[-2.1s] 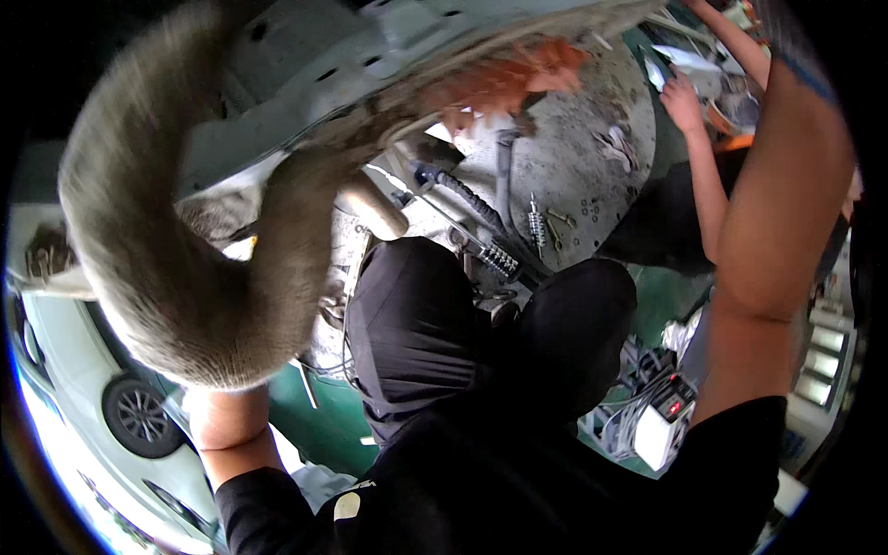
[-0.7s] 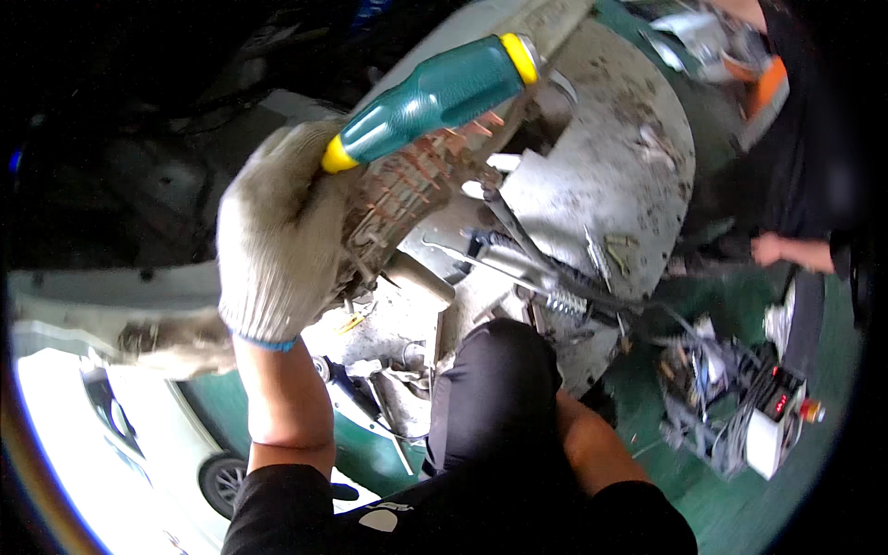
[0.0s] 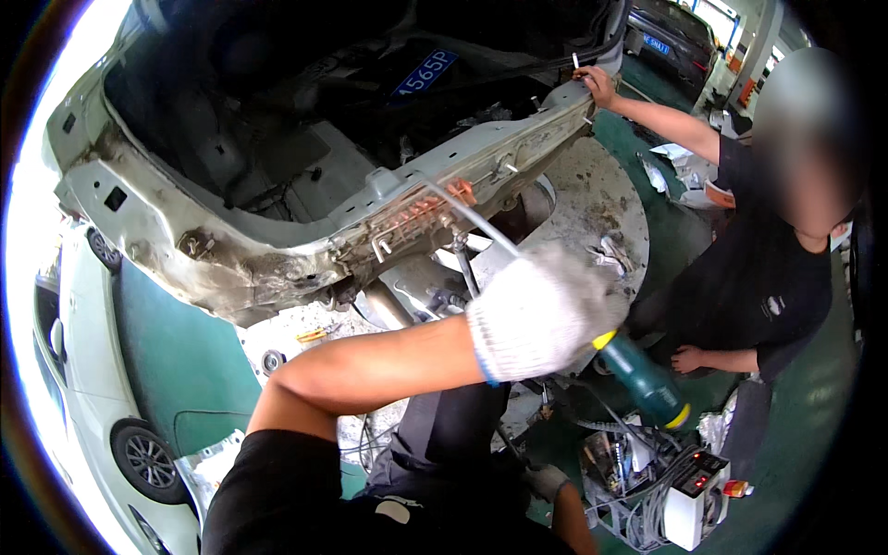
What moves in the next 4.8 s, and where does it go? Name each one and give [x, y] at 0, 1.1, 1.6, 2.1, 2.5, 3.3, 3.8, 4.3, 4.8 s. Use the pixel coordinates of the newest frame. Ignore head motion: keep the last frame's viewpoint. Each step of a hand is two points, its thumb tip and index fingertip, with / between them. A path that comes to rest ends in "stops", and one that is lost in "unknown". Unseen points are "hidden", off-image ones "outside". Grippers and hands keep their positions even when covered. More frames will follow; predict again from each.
long screwdriver with green and yellow handle: [602, 339] [627, 332] [631, 320] [632, 309] [626, 315] [617, 325] [609, 334] [597, 360] [590, 384]
metal body hammer: [511, 447] [668, 466] [671, 438] [693, 470] [702, 465] [716, 507] [632, 384] [539, 182] hidden
left hand: [586, 326]/[591, 314] [617, 342]/[618, 311] [623, 325]/[630, 297] [620, 312]/[627, 286] [615, 321]/[620, 294] [606, 325]/[612, 300] [601, 335]/[604, 309] [596, 351]/[601, 327] [603, 372]/[601, 347]
right hand: [522, 480]/[525, 480] [621, 480]/[621, 471] [624, 441]/[619, 442] [640, 448]/[634, 452] [658, 448]/[648, 447] [693, 463]/[681, 460] [613, 356]/[609, 350] [500, 183]/[496, 185] [538, 252]/[538, 252]

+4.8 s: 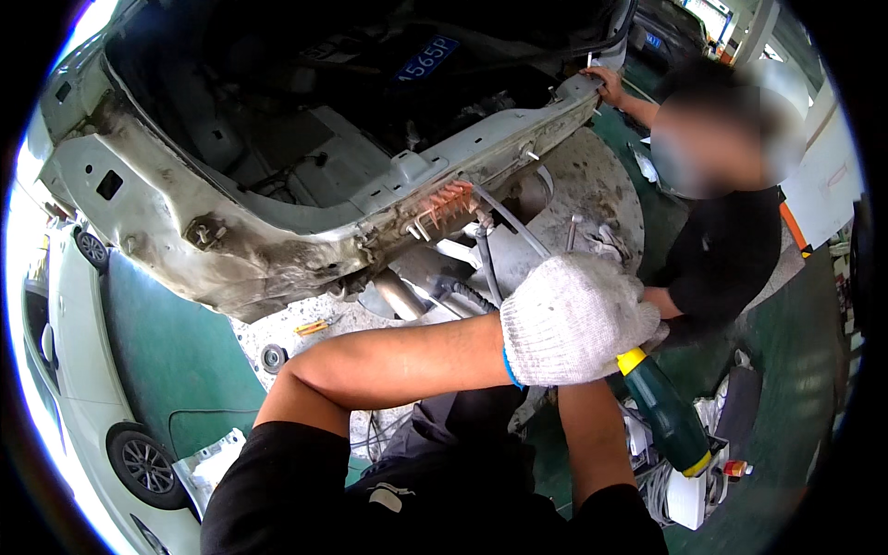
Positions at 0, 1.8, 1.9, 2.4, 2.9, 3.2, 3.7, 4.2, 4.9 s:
long screwdriver with green and yellow handle: [629, 359] [657, 298] [653, 292] [665, 278] [672, 276] [663, 281] [665, 284] [656, 280] [654, 289]
metal body hammer: hidden [715, 424] [745, 431] [760, 420] [740, 402] [742, 413] [759, 425] [778, 485] [762, 486]
left hand: [639, 348]/[638, 324] [654, 302]/[643, 278] [652, 298]/[646, 273] [658, 287]/[660, 259] [666, 279]/[659, 254] [651, 289]/[656, 260] [653, 291]/[655, 268] [644, 290]/[651, 261] [637, 302]/[647, 273]
right hand: [550, 238]/[549, 238] [724, 433]/[698, 422] [728, 438]/[700, 424] [755, 434]/[716, 412] [765, 426]/[737, 407] [743, 421]/[704, 417] [746, 427]/[710, 425] unknown

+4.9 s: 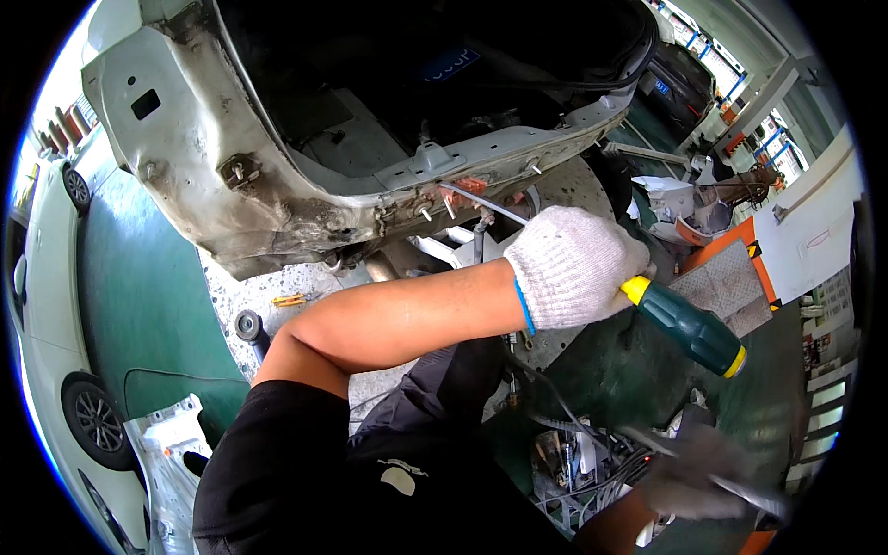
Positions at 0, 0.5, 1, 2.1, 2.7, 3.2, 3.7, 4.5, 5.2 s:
long screwdriver with green and yellow handle: [634, 290] [627, 296] [632, 290] [615, 330] [603, 336] [608, 338] [664, 263] [670, 267] [600, 461]
metal body hammer: [721, 480] [725, 452] [738, 445] [668, 422] [683, 475] [679, 432] [739, 441] [709, 395] [611, 396]
left hand: [619, 298]/[629, 276] [616, 303]/[616, 279] [634, 294]/[623, 273] [596, 329]/[604, 303] [586, 337]/[593, 309] [602, 335]/[603, 313] [649, 267]/[648, 252] [657, 272]/[650, 258] [593, 464]/[609, 451]
right hand: [732, 460]/[706, 441] [725, 449]/[699, 429] [735, 444]/[710, 416] [663, 435]/[667, 428] [670, 441]/[687, 428] [701, 418]/[683, 407] [751, 447]/[725, 420] [714, 419]/[718, 403] [642, 417]/[629, 414]

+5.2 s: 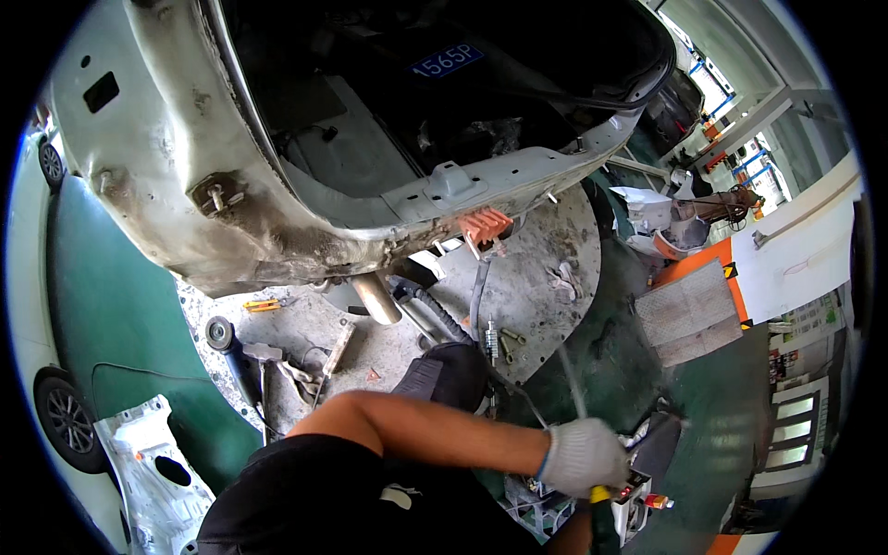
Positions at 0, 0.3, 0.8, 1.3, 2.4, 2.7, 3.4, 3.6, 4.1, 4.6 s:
long screwdriver with green and yellow handle: [598, 493] [543, 496] [495, 489] [478, 424] hidden hidden hidden hidden hidden hidden
metal body hammer: [599, 422] [568, 416] [517, 423] [480, 377] hidden hidden hidden hidden hidden hidden
left hand: [591, 495]/[606, 483] [533, 500]/[549, 495] [477, 346]/[481, 319] [390, 253]/[393, 167] [431, 336]/[426, 312] [401, 326]/[394, 302] [429, 320]/[419, 286] [425, 317]/[416, 285] [452, 325]/[443, 285] [460, 267]/[457, 246]
right hand: [628, 443]/[615, 439] [549, 448]/[545, 441] [503, 450]/[502, 436] [478, 395]/[480, 387] [430, 377]/[432, 375] [433, 367]/[435, 364] [454, 374]/[456, 370] [455, 374]/[458, 371] [453, 357]/[454, 352] [511, 260]/[501, 248]

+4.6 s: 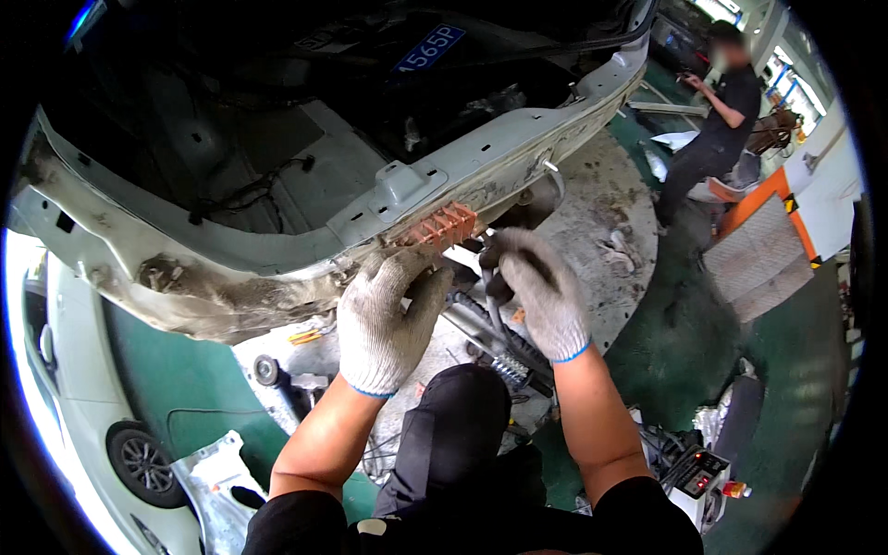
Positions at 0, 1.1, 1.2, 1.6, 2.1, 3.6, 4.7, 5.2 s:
slide hammer dent puller with hook and spring: [488, 354] [494, 353] [480, 346] [493, 365] [498, 339] [634, 400] [492, 422] [439, 370]
left hand: [440, 282]/[427, 259] [308, 343]/[329, 285] [395, 379]/[399, 362] [419, 380]/[416, 363] [492, 292]/[498, 298] [658, 364]/[661, 391] [409, 348]/[413, 341] [341, 264]/[348, 229]
right hand: [509, 258]/[499, 245] [500, 383]/[508, 364] [488, 365]/[497, 351] [499, 387]/[503, 370] [578, 479]/[592, 452] [682, 546]/[699, 535] [518, 487]/[529, 468] [472, 407]/[479, 402]

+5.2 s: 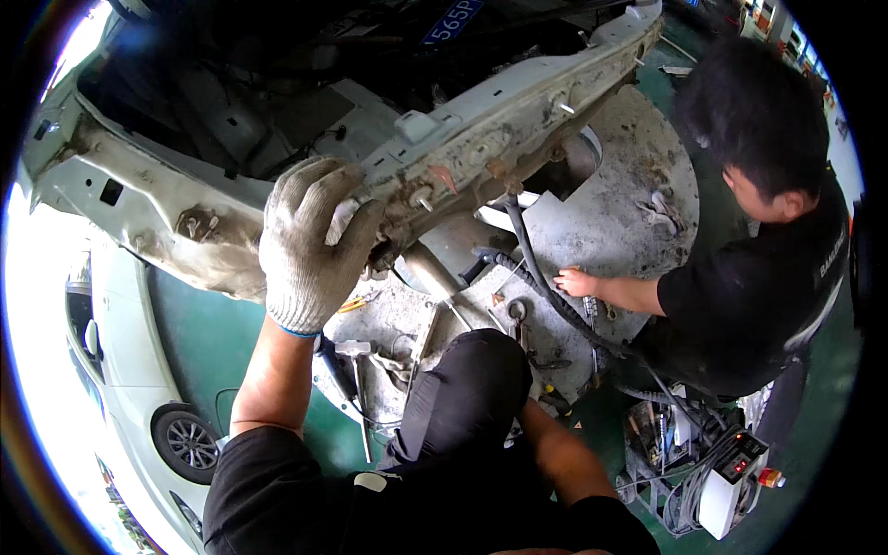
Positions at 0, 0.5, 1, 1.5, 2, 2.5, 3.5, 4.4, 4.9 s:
triangular copper pull tab: [443, 176] [440, 177] [484, 214] hidden hidden hidden hidden [503, 284] [546, 302]
left hand: [354, 204]/[355, 168] [396, 225]/[376, 177] [406, 238]/[385, 184] [437, 283]/[430, 250] [489, 348]/[485, 338] [500, 335]/[499, 313] [523, 299]/[545, 303] [487, 270]/[505, 276] [527, 292]/[541, 303]
right hand: [510, 374]/[518, 369] [442, 199]/[462, 179] [494, 231]/[507, 232] [562, 180]/[554, 162] [550, 181]/[553, 174] [538, 220]/[544, 212] [490, 183]/[508, 134] [575, 346]/[577, 343] [563, 286]/[565, 285]

